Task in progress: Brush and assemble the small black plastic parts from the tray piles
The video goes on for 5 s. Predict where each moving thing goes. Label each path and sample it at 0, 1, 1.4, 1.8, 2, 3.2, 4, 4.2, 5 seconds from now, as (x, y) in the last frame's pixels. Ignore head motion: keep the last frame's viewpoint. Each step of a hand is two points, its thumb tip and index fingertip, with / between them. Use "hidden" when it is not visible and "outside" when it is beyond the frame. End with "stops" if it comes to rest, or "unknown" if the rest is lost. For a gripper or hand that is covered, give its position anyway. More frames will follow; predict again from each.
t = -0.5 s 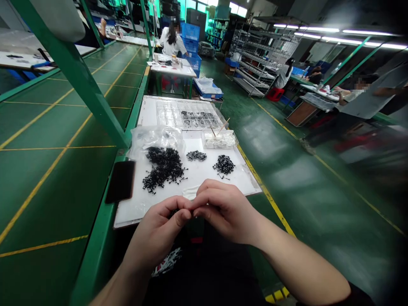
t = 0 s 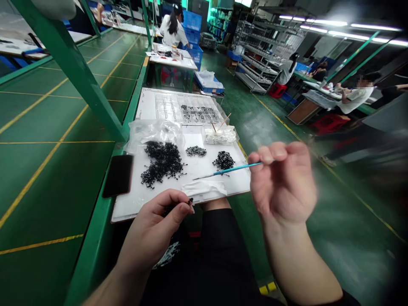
thin blue-handled brush: (229, 170) (247, 155) hidden hidden hidden hidden hidden hidden hidden
small black plastic stem part: (191, 201) (187, 198) (179, 200) (173, 197) (178, 199) (191, 203) (196, 197) (222, 169) hidden
handful of small black plastic parts: hidden hidden hidden hidden hidden hidden hidden (159, 205) (177, 204)
left hand: (187, 201)/(186, 205) (183, 200)/(182, 201) (176, 200)/(175, 200) (171, 198)/(172, 199) (174, 199)/(174, 201) (188, 203)/(190, 208) (181, 197)/(180, 199) (167, 186)/(170, 187) (180, 191)/(179, 184)
right hand: (284, 155)/(296, 153) (290, 141)/(298, 133) (202, 156)/(206, 156) (199, 158)/(203, 155) (199, 158)/(202, 155) (195, 206)/(193, 204) (203, 193)/(206, 197) (223, 166)/(223, 169) (188, 208)/(188, 211)

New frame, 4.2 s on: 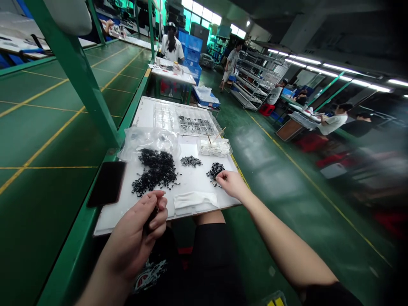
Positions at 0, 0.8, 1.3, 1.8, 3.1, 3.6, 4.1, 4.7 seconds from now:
thin blue-handled brush: hidden hidden hidden hidden (222, 197) (230, 174) hidden hidden
small black plastic stem part: hidden hidden (180, 210) (188, 215) (179, 205) (174, 210) (158, 210) (168, 215)
handful of small black plastic parts: (151, 218) (169, 216) (165, 219) hidden hidden hidden hidden hidden
left hand: (162, 197)/(164, 198) (173, 203)/(173, 195) (171, 201)/(174, 196) (189, 213)/(195, 211) (175, 209)/(175, 208) (171, 212)/(172, 214) (153, 211)/(156, 215) (165, 215)/(169, 219)
right hand: (216, 178)/(217, 180) (181, 221)/(180, 224) (189, 214)/(187, 215) (195, 216)/(191, 217) (265, 191)/(274, 190) (214, 148)/(210, 147) (191, 168)/(197, 166) (192, 166)/(191, 165)

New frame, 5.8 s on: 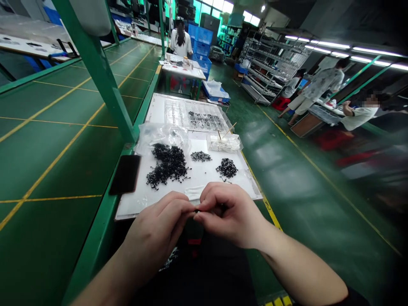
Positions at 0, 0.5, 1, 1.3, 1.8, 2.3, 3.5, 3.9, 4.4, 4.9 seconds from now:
thin blue-handled brush: hidden hidden hidden hidden (239, 183) (233, 193) (225, 182) hidden hidden hidden
small black plastic stem part: (196, 211) (197, 207) (198, 214) (199, 210) (192, 200) (191, 198) hidden hidden (196, 202) (191, 203)
left hand: (186, 212)/(195, 215) (192, 203)/(194, 209) (198, 214)/(195, 229) (197, 213)/(197, 222) (191, 200)/(191, 205) (189, 200)/(189, 203) unknown
right hand: (194, 218)/(202, 216) (195, 217)/(202, 214) (205, 215)/(192, 209) (201, 213)/(199, 212) (290, 176)/(293, 171) (286, 185)/(294, 184) unknown

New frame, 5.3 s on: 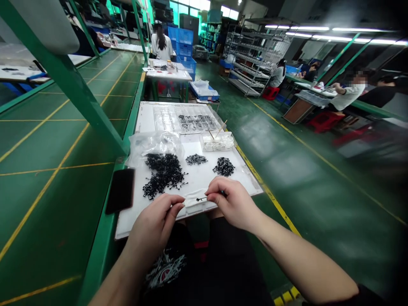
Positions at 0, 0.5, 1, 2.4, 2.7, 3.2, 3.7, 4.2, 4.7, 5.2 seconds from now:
thin blue-handled brush: hidden hidden hidden hidden hidden hidden (261, 186) (269, 199) (269, 199) (263, 202)
small black plastic stem part: (201, 199) (232, 177) hidden hidden hidden hidden hidden hidden hidden hidden
small black plastic stem part: hidden hidden hidden (203, 209) (208, 219) (208, 228) (203, 218) (199, 217) (197, 224) (194, 226)
left hand: (181, 204)/(184, 204) (198, 197)/(192, 197) (202, 195)/(198, 195) (188, 203)/(189, 199) (206, 217)/(211, 223) (207, 228)/(217, 232) (198, 223)/(206, 222) (197, 222)/(203, 222) (193, 223)/(201, 224) (190, 227)/(199, 228)
right hand: (210, 194)/(210, 199) (235, 176)/(233, 178) (228, 161)/(230, 162) (214, 209)/(206, 210) (217, 222)/(201, 218) (213, 230)/(202, 224) (321, 183)/(326, 175) (331, 196)/(349, 191) (336, 198)/(354, 194) (325, 200)/(339, 195)

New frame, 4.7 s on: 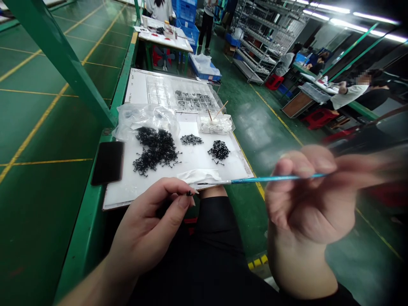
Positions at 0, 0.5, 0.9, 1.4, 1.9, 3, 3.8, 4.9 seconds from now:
thin blue-handled brush: (261, 179) (255, 182) (243, 179) (237, 181) (245, 148) hidden hidden hidden
small black plastic stem part: (189, 194) (187, 195) (193, 189) (192, 189) (175, 199) hidden (189, 205) (193, 204)
left hand: (186, 193)/(194, 193) (182, 196)/(192, 197) (189, 191)/(197, 192) (191, 189)/(198, 191) (166, 202)/(177, 203) (150, 208)/(166, 206) (177, 211)/(187, 215) (190, 207)/(195, 213)
right hand: (347, 167)/(367, 163) (332, 171)/(348, 166) (310, 171)/(305, 167) (301, 171)/(299, 169) (246, 122)/(243, 110) (190, 142)/(194, 141) (195, 208)/(176, 201) (198, 215)/(191, 206)

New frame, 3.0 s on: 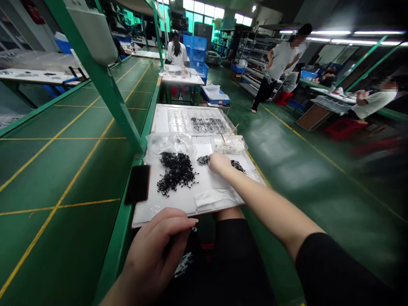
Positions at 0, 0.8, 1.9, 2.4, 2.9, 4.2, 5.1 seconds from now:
small black plastic stem part: hidden (214, 227) (218, 226) (212, 210) (219, 215) (227, 190) hidden
left hand: (180, 228)/(195, 227) (202, 232)/(213, 237) (214, 229)/(219, 235) (210, 211)/(210, 216) (209, 218)/(213, 224) (198, 210)/(195, 206) (198, 208)/(191, 200)
right hand: (207, 163)/(210, 162) (220, 229)/(204, 222) (223, 236)/(216, 227) (215, 211)/(212, 211) (222, 224)/(215, 213) (229, 192)/(227, 187) (217, 194)/(222, 192)

